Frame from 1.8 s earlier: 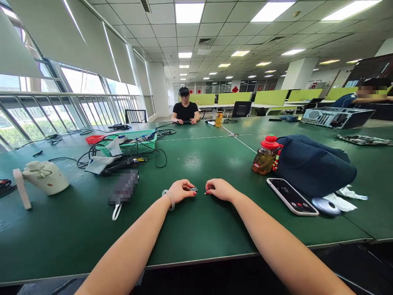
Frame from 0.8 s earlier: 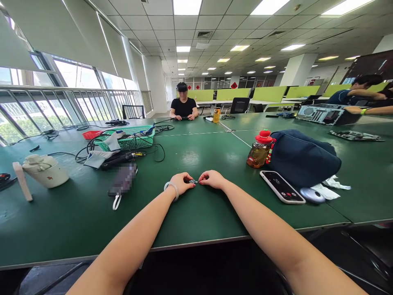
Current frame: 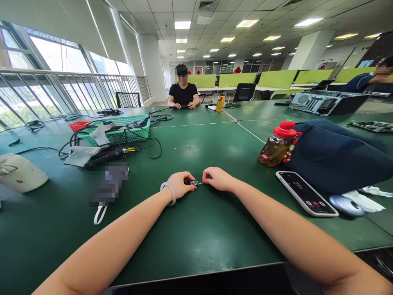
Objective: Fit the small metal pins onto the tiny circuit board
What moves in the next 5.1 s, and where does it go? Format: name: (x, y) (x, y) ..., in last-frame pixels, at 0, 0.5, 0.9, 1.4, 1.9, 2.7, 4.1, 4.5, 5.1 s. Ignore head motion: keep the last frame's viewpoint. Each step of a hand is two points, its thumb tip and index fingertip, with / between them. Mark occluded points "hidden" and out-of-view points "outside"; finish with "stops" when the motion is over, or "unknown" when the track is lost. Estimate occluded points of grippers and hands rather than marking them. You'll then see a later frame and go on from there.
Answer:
left hand: (196, 189)/(193, 183) (197, 190)/(192, 185) (196, 188)/(192, 184) (193, 183)/(191, 178) (193, 183)/(192, 178) (194, 181)/(194, 176) (198, 184)/(197, 178) (199, 184)/(201, 179) (158, 172)/(161, 169)
right hand: (204, 182)/(203, 184) (198, 183)/(197, 184) (198, 183)/(197, 183) (198, 187)/(198, 189) (202, 184)/(201, 185) (207, 187)/(207, 188) (197, 183)/(199, 178) (193, 190)/(201, 190) (196, 184)/(205, 188)

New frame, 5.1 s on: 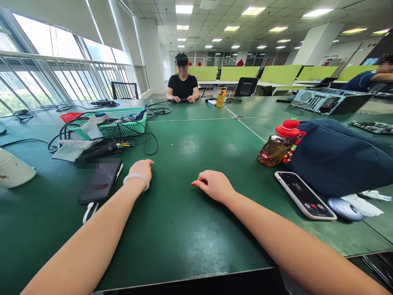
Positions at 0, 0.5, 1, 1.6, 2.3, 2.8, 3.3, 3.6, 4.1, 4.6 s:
tiny blue circuit board: hidden hidden hidden (188, 176) (184, 177) (187, 178) (191, 179) (190, 181) (180, 172) (185, 176)
left hand: (154, 169)/(157, 166) (145, 167)/(142, 167) (143, 161)/(147, 159) (190, 174)/(196, 175) (184, 174)/(188, 174) (190, 179)/(190, 175) (193, 184)/(195, 175) (193, 186)/(196, 175) (185, 175)/(185, 171) (189, 181)/(185, 175)
right hand: (192, 183)/(202, 187) (194, 180)/(202, 186) (193, 183)/(198, 188) (194, 188)/(189, 181) (194, 186)/(193, 187) (196, 178)/(192, 178) (193, 179)/(196, 183) (192, 181)/(193, 184) (192, 184)/(187, 181) (197, 181)/(196, 184)

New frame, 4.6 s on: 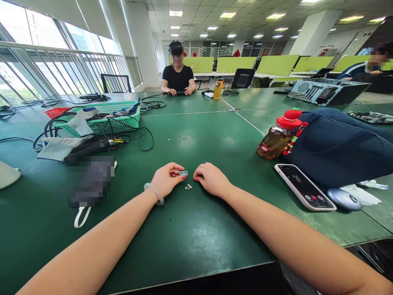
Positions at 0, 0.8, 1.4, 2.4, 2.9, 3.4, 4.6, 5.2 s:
left hand: (187, 177)/(183, 171) (192, 181)/(183, 175) (192, 183)/(184, 176) (190, 179)/(189, 171) (215, 181)/(212, 164) (245, 218)/(249, 204) (242, 195)/(235, 180) (257, 200)/(248, 187)
right hand: (196, 177)/(195, 181) (198, 168)/(193, 168) (192, 178)/(189, 173) (189, 177)/(189, 177) (191, 154)/(195, 156) (215, 143)/(214, 143) stops

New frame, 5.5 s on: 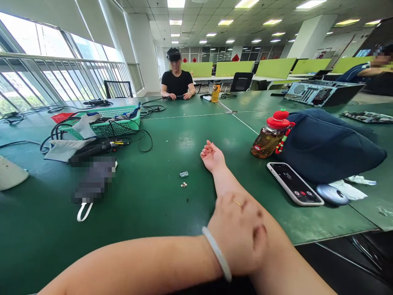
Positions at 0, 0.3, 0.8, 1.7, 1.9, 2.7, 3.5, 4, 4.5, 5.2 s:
left hand: (258, 224)/(259, 214) (242, 187)/(244, 184) (260, 208)/(256, 201) (184, 176)/(184, 170) (185, 175)/(186, 174) (187, 179)/(187, 176) (191, 183)/(189, 177) (191, 183)/(188, 177) (191, 183)/(188, 177) (189, 180)/(189, 177)
right hand: (211, 144)/(210, 142) (212, 144)/(210, 143) (211, 144)/(209, 143) (186, 159)/(190, 161) (188, 210)/(183, 201) (191, 188)/(193, 191) (194, 179)/(196, 182) (193, 179)/(196, 182) (194, 179)/(197, 181) (193, 183)/(188, 180)

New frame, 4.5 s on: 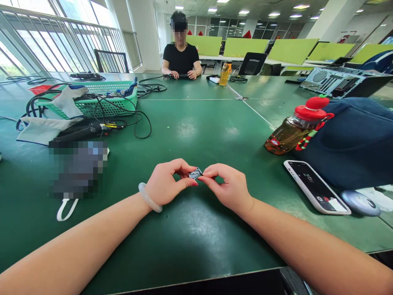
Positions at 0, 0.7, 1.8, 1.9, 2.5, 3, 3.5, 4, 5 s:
tiny blue circuit board: (195, 174) (194, 177) (187, 166) (187, 166) (188, 168) (192, 179) (192, 174) (190, 172) (194, 179)
left hand: (198, 182)/(193, 174) (196, 179)/(195, 173) (190, 171)/(190, 163) (190, 172)/(190, 163) (191, 175)/(190, 166) (196, 186)/(195, 179) (195, 182)/(193, 174) (194, 179)/(192, 171) (197, 186)/(195, 178)
right hand: (201, 177)/(205, 180) (201, 183)/(195, 179) (198, 179)/(198, 184) (195, 180)/(198, 184) (199, 179)/(201, 183) (197, 177)/(197, 181) (199, 187)/(199, 186) (201, 180)/(202, 184) (206, 177)/(207, 182)

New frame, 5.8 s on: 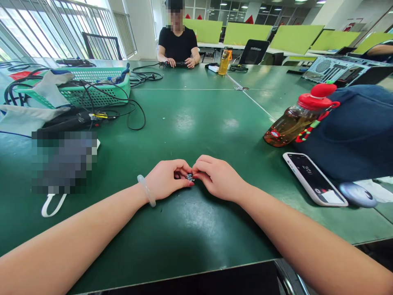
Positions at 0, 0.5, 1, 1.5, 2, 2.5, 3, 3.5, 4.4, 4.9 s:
tiny blue circuit board: (190, 176) (190, 176) (186, 165) (187, 166) (188, 169) (188, 173) (188, 169) (184, 171) hidden hidden
small metal pin: (191, 179) (191, 179) (191, 179) (192, 180) (194, 171) (191, 172) hidden hidden hidden hidden
left hand: (194, 185)/(192, 178) (194, 182)/(193, 174) (189, 171)/(188, 163) (189, 172)/(188, 164) (191, 177)/(189, 170) (192, 180)/(191, 173) (189, 172)/(193, 166) (191, 173)/(194, 168) (111, 150)/(118, 145) (115, 149)/(120, 144)
right hand: (196, 174)/(194, 178) (198, 172)/(197, 173) (196, 177)/(199, 180) (197, 177)/(199, 180) (199, 168)/(198, 171) (197, 170)/(194, 172) (192, 174)/(194, 171) (184, 179)/(191, 179) (194, 172)/(194, 177) (194, 174)/(193, 179)

